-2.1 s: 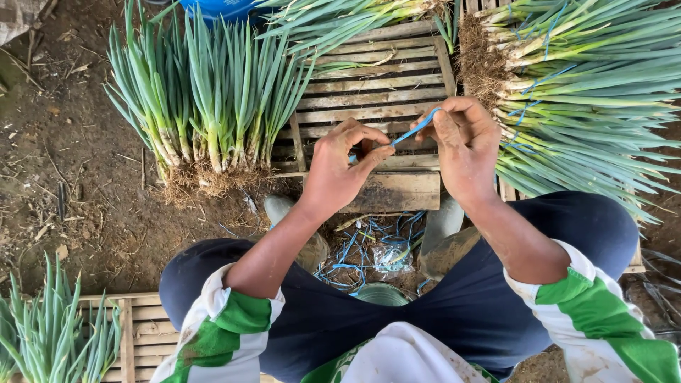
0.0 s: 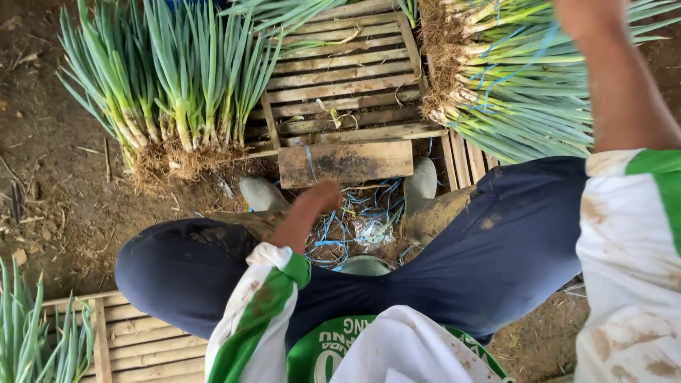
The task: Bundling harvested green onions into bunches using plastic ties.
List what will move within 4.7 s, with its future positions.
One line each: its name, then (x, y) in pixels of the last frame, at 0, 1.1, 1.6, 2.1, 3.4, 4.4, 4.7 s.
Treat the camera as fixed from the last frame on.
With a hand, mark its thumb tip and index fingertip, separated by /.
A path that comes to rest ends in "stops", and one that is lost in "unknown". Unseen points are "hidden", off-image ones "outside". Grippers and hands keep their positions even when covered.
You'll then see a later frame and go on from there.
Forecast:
blue plastic tie: (545, 45) (391, 101) (423, 118) (370, 111) (336, 145) (346, 85) (337, 39)
left hand: (340, 207)/(333, 211) (376, 127)/(388, 139) (378, 156)/(381, 176) (338, 139)/(339, 157) (288, 153)/(287, 168) (356, 140)/(357, 139) (338, 124)/(336, 131)
right hand: outside (407, 28)/(403, 31) (425, 43)/(447, 36) unknown

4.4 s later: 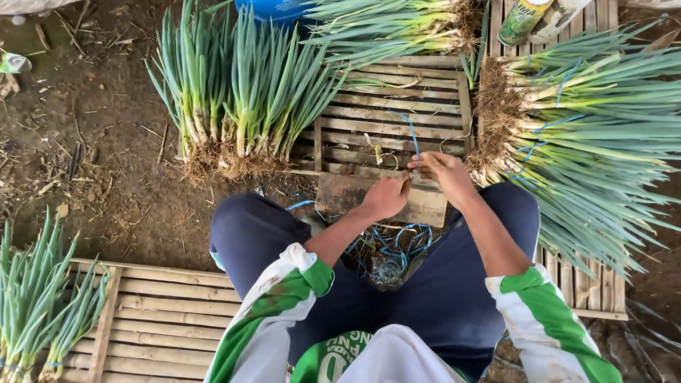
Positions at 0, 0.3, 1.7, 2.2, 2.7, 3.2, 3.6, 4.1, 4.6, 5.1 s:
blue plastic tie: (413, 133) (413, 89) (416, 88) (423, 103) (416, 134) (440, 148) (465, 142) (409, 134) (434, 111) (413, 100)
bunch of green onions: hidden hidden (316, 104) (318, 112) (389, 108) (402, 112) (343, 99) (410, 116) (426, 126) (408, 127)
left hand: (409, 185)/(409, 183) (395, 166)/(390, 171) (302, 159)/(292, 146) (310, 164)/(300, 158) (375, 192)/(376, 173) (377, 186)/(375, 164) (354, 168)/(340, 140) (384, 194)/(379, 160) (395, 209)/(389, 165) (376, 173)/(378, 169)
right hand: (424, 153)/(414, 158) (440, 138)/(435, 139) (431, 131)/(425, 134) (434, 136)/(428, 138) (413, 162)/(413, 163) (397, 171)/(399, 164) (427, 156)/(424, 151) (380, 177)/(384, 164) (383, 184)/(383, 184) (372, 190)/(376, 185)

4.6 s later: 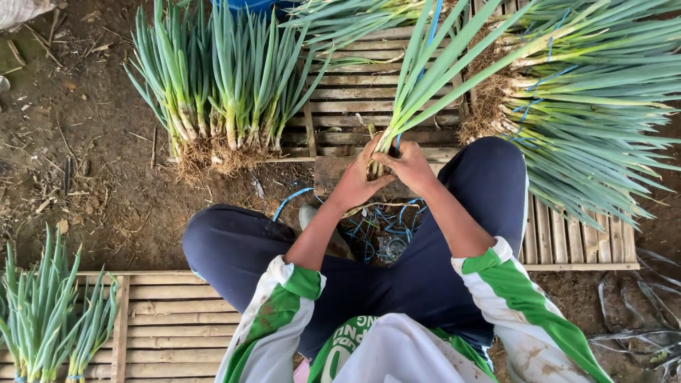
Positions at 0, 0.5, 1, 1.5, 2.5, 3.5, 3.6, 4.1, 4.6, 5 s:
blue plastic tie: (421, 72) (398, 62) (369, 143) (371, 147) (333, 149) (352, 131) (345, 131) (351, 136) (352, 117) (352, 122)
bunch of green onions: (415, 90) (397, 94) (362, 88) (345, 83) (335, 91) (347, 86) (363, 88) (379, 96) (374, 96) (363, 103)
left hand: (393, 176)/(381, 133) (369, 142)/(371, 140) (355, 137)/(354, 125) (365, 137)/(345, 116) (345, 134)/(334, 119) (363, 150)/(351, 120) (372, 159)/(359, 125) (367, 150)/(366, 128) (364, 143)/(362, 123) (363, 145)/(363, 126)
right hand: (378, 154)/(378, 155) (368, 161)/(371, 156) (359, 166)/(370, 161) (359, 160)/(362, 156) (359, 173)/(357, 174) (387, 136)/(389, 127) (373, 144)/(379, 132) (377, 141)/(376, 134) (378, 145)/(377, 137) (368, 153)/(374, 148)

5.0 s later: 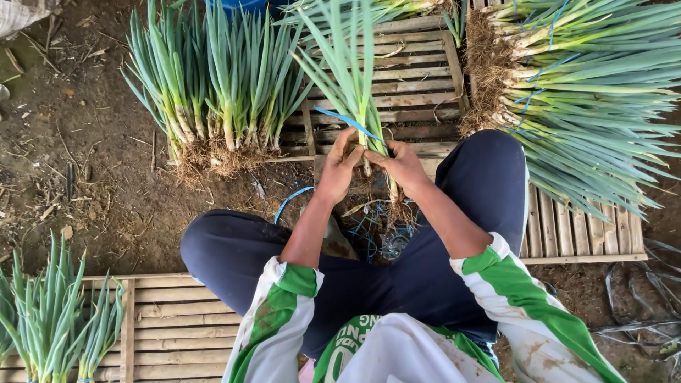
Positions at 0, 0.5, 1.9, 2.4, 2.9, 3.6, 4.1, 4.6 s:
blue plastic tie: (349, 121) (361, 110) (378, 108) (379, 101) (379, 107) (336, 119) (328, 140) (327, 156)
bunch of green onions: (360, 101) (356, 107) (371, 99) (370, 97) (369, 97) (311, 90) (286, 100) (281, 99)
left hand: (360, 144)/(360, 125) (337, 139)/(333, 125) (357, 154)/(356, 145) (353, 147)/(362, 149) (364, 153)/(360, 147) (346, 140)/(339, 127) (321, 140)/(317, 135) (316, 138)/(322, 135)
right hand: (365, 152)/(372, 147) (370, 145)/(373, 155) (382, 138)/(381, 133) (377, 136)/(377, 123) (372, 141)/(372, 127) (349, 177)/(357, 164) (347, 174)/(347, 173) (344, 190)/(344, 193)

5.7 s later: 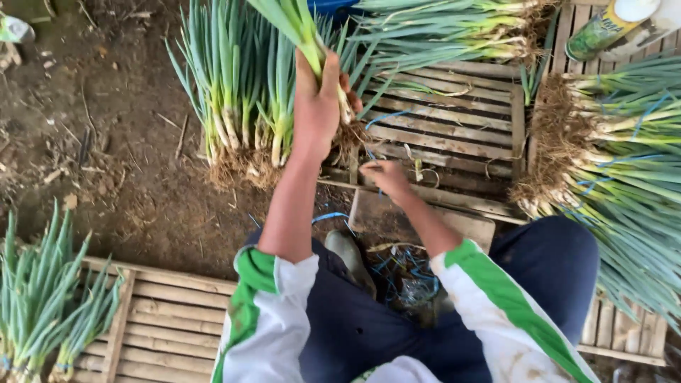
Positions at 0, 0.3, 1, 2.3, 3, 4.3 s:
blue plastic tie: (375, 121) hidden hidden (531, 168) (445, 224) (468, 162)
bunch of green onions: (304, 37) (319, 24) (307, 25) (441, 109) (473, 138) (556, 193)
left hand: (332, 55)/(330, 45) (339, 54)/(341, 46) (326, 48)/(333, 42) (438, 165)/(453, 170) (483, 222)/(465, 175) (488, 272)/(479, 251)
right hand: (359, 169)/(361, 166) (338, 169)/(341, 173) (326, 174)/(332, 166) (494, 245)/(491, 227) (461, 266)/(464, 239) (479, 213)/(484, 198)

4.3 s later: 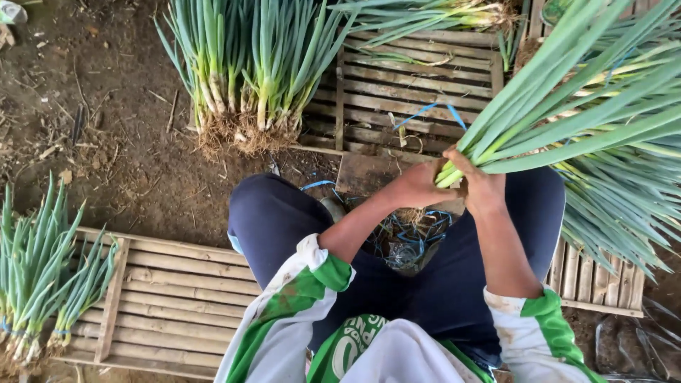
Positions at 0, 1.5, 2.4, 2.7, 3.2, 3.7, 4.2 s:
bunch of green onions: (521, 122) (505, 100) (500, 98) (503, 99) (515, 106) (498, 102) (498, 101)
clump of green onions: hidden (271, 52) (271, 52) (271, 47) (281, 52) (314, 64) (328, 74)
left hand: (459, 199)/(453, 186) (308, 128)/(306, 123) (272, 104)/(259, 84) (269, 102)/(262, 90) (280, 118)/(269, 92) (311, 132)/(304, 109) (303, 117)/(293, 105)
right hand: (453, 153)/(458, 140) (458, 137)/(468, 137) (447, 132)/(460, 130) (446, 129)/(459, 123) (451, 139)/(465, 130) (441, 139)/(465, 126) (442, 139)/(461, 126)

